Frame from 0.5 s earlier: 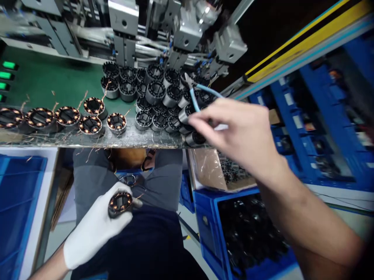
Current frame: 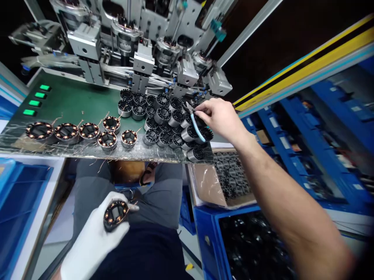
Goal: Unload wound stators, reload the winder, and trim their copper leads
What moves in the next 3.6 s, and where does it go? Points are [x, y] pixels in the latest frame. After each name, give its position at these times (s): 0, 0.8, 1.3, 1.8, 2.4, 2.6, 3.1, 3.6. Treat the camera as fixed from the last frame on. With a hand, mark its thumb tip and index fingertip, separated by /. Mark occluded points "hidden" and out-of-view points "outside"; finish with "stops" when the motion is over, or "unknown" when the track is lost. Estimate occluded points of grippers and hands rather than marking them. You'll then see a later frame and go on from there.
copper-wound cylindrical stator: [116, 215] [111, 210] [111, 210] [121, 216] [122, 210] [124, 212] [130, 207] [136, 216]
blue-handled wire cutters: [195, 119] [135, 209] [134, 209] [137, 209] [139, 209] [143, 214] stops
left hand: [125, 221]/[127, 207] [129, 209]/[116, 194] [128, 207]/[117, 194] [128, 225]/[125, 207] [135, 228]/[131, 212] [136, 227]/[133, 212] [134, 216]/[132, 206] [142, 225]/[137, 215]
right hand: [195, 113]/[193, 115] [138, 221]/[124, 205] [132, 214]/[121, 203] unknown

